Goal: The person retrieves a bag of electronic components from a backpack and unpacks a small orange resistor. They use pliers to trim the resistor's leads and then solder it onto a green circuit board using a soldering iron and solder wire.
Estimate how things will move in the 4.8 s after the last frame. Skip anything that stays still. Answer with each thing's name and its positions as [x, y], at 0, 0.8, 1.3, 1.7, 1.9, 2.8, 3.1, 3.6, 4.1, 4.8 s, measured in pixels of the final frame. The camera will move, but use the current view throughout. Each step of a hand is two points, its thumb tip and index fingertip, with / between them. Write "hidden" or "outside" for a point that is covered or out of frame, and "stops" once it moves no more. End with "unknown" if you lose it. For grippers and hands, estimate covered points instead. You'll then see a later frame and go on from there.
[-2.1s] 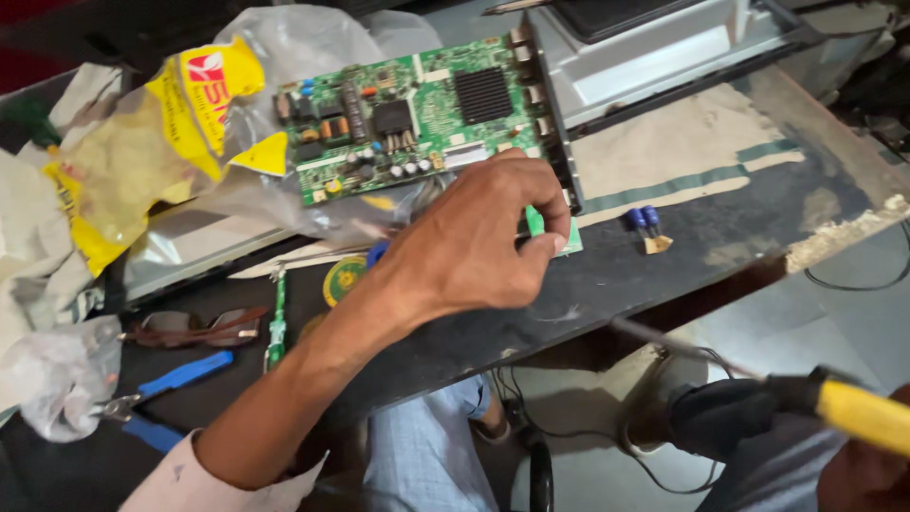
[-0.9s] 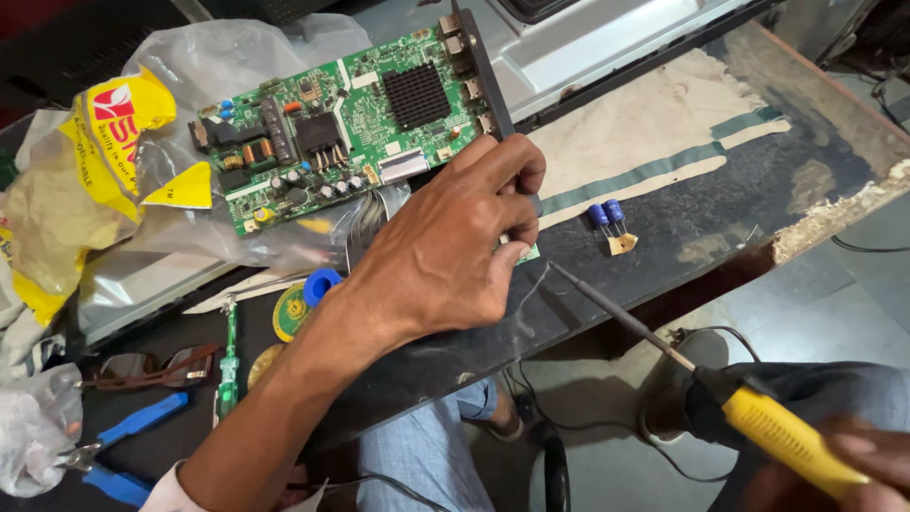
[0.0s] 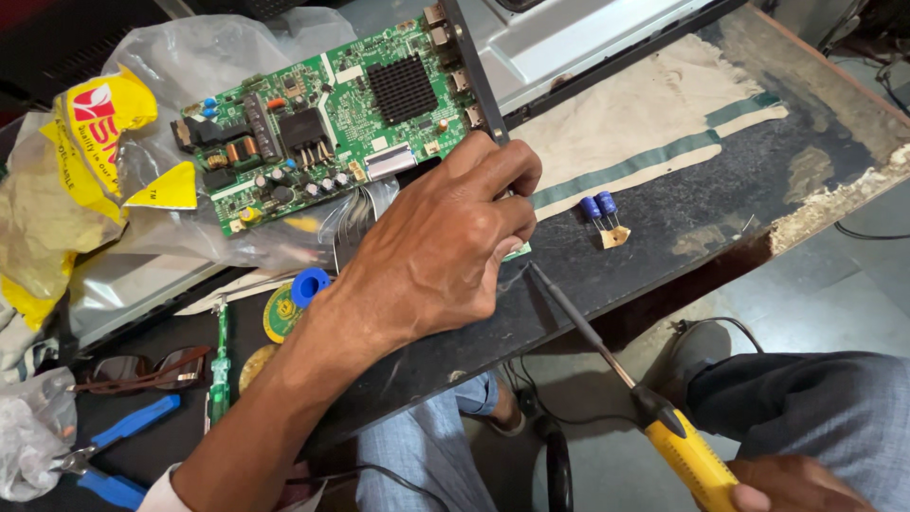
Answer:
yellow-handled soldering iron: [648, 404] [629, 408] [622, 406] [617, 403] [616, 402] [615, 399] [614, 400] [615, 400] [614, 395] [639, 411]
right hand: [740, 453]/[733, 442] [702, 482]/[698, 468] [693, 496]/[688, 479] [688, 490]/[690, 474] [681, 494]/[688, 473] [681, 485]/[686, 468] [679, 482]/[688, 467] [682, 483]/[685, 468] [684, 499]/[677, 477] [681, 492]/[678, 474]

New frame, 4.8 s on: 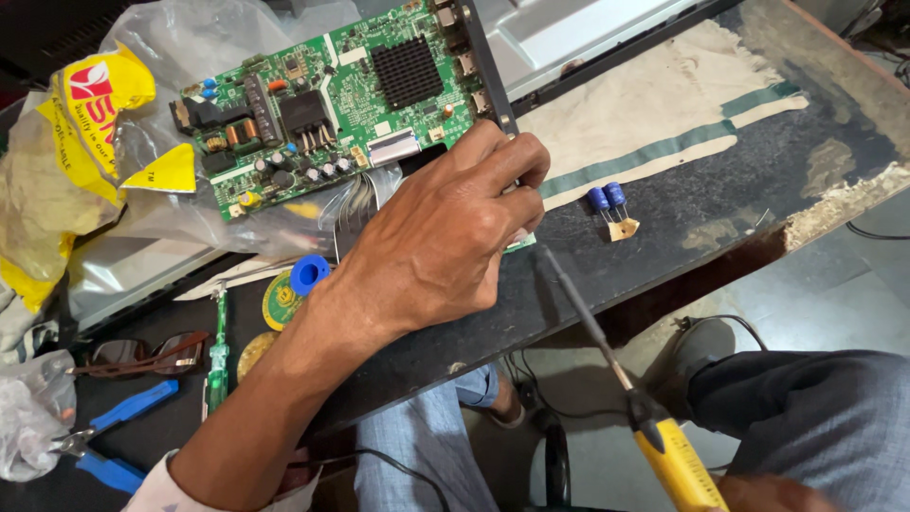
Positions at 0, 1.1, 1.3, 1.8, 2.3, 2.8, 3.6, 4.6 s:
yellow-handled soldering iron: [641, 405] [617, 395] [618, 398] [618, 395] [617, 389] [632, 401] [623, 395] [621, 390]

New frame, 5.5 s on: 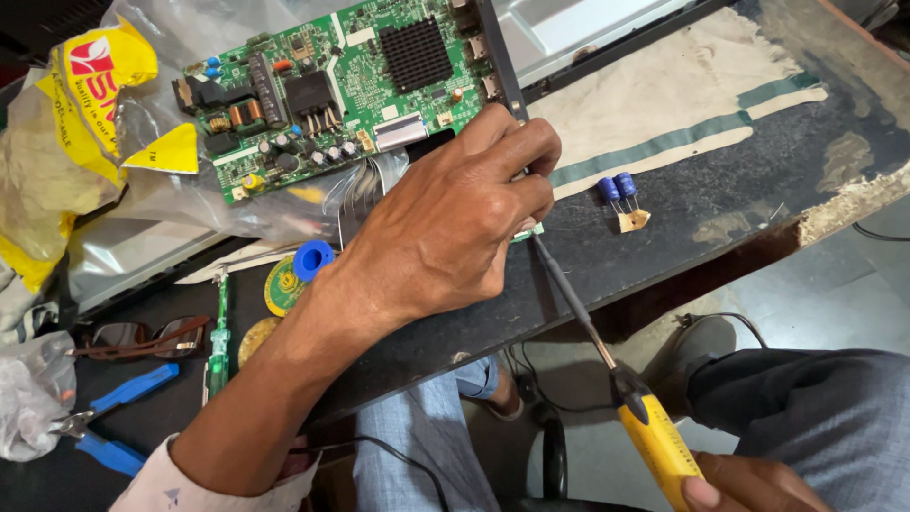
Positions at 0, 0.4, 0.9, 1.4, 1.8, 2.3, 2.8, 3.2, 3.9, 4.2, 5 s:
yellow-handled soldering iron: [626, 383] [625, 380] [643, 390] [643, 391] [636, 387] [632, 382] [652, 388] [642, 383] [707, 403] [771, 411] [836, 413]
left hand: [502, 228]/[528, 216] [502, 224]/[526, 214] [504, 220]/[529, 216] [502, 223]/[529, 215] [499, 225]/[526, 216] [503, 225]/[527, 217] [513, 222]/[529, 216] [522, 224]/[525, 221] stops
right hand: [694, 481]/[693, 462] [701, 492]/[695, 470] [707, 495]/[698, 465] [715, 482]/[708, 457] [707, 482]/[697, 465] [709, 461]/[694, 461] [724, 470]/[700, 474] [709, 451]/[691, 467] [774, 444]/[732, 437] [863, 457]/[806, 424] [899, 465]/[839, 448]

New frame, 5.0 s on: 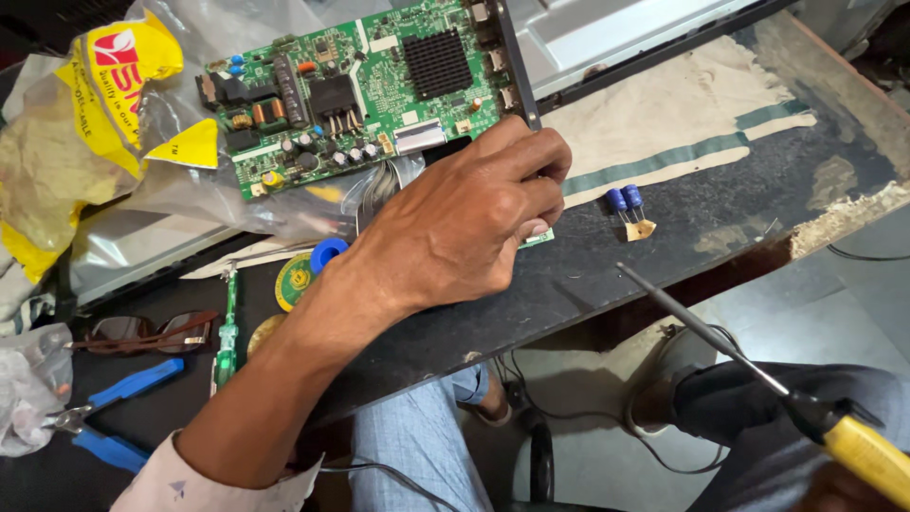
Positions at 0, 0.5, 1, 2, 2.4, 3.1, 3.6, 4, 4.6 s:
yellow-handled soldering iron: [809, 414] [688, 389] [670, 365] [670, 359] [680, 363] [675, 373] [671, 373] stops
left hand: [535, 228]/[532, 227] [532, 228]/[529, 226] [528, 224]/[525, 229] [531, 227]/[526, 228] [529, 227]/[527, 226] [516, 223]/[536, 222] [514, 219]/[540, 218] stops
right hand: [864, 462]/[812, 447] [795, 480]/[776, 445] [784, 477]/[772, 431] [788, 475]/[759, 435] [752, 440]/[730, 441] [745, 446]/[729, 456] stops

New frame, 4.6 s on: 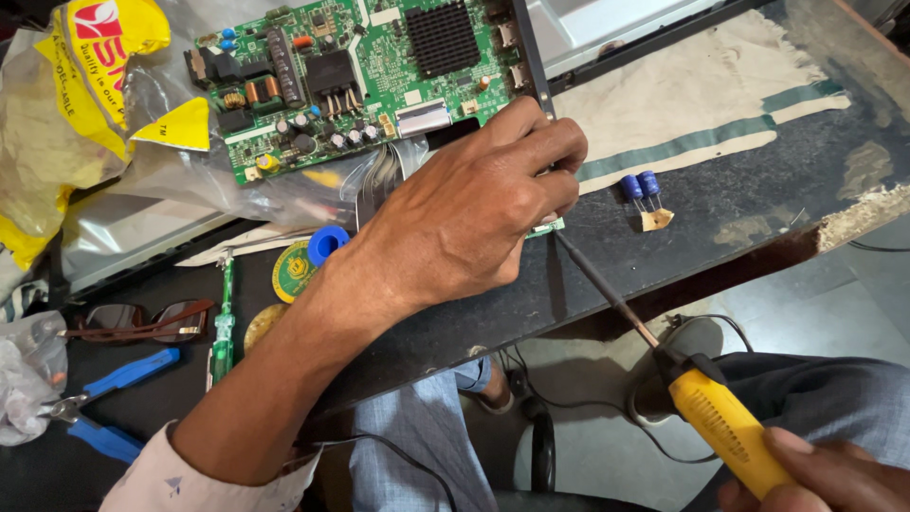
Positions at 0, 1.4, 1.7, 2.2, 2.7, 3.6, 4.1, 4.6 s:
yellow-handled soldering iron: [671, 361] [778, 427] [794, 434] [787, 433] [674, 391] [655, 373] [657, 378] [661, 384]
right hand: [745, 440]/[730, 458] [735, 440]/[723, 470] [736, 441]/[724, 474] [730, 440]/[718, 477] [721, 431]/[710, 474] [729, 446]/[719, 483] [724, 445]/[713, 481] [720, 440]/[702, 479]

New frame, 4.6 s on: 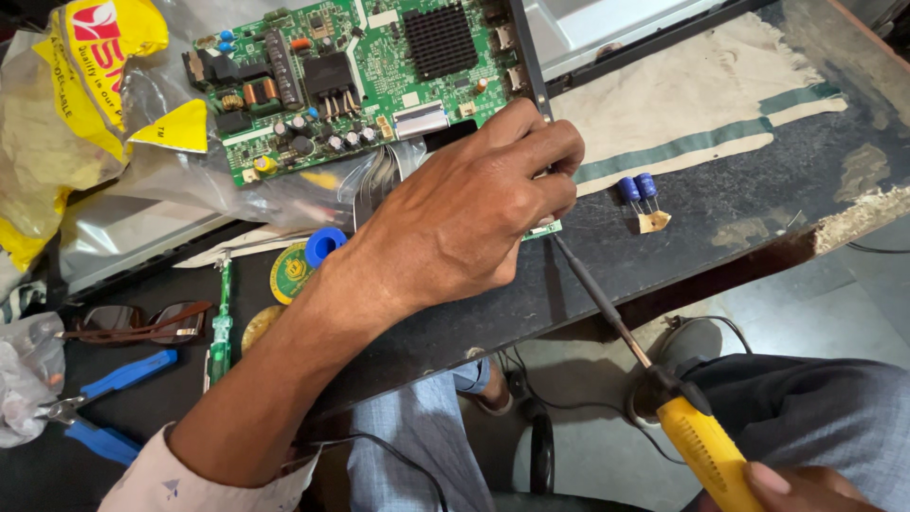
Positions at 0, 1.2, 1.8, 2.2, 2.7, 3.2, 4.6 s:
right hand: [721, 438]/[704, 478] [716, 442]/[703, 480] [721, 442]/[704, 477] [714, 431]/[725, 462] [720, 429]/[732, 457] [725, 430]/[736, 457] [736, 436]/[742, 459]

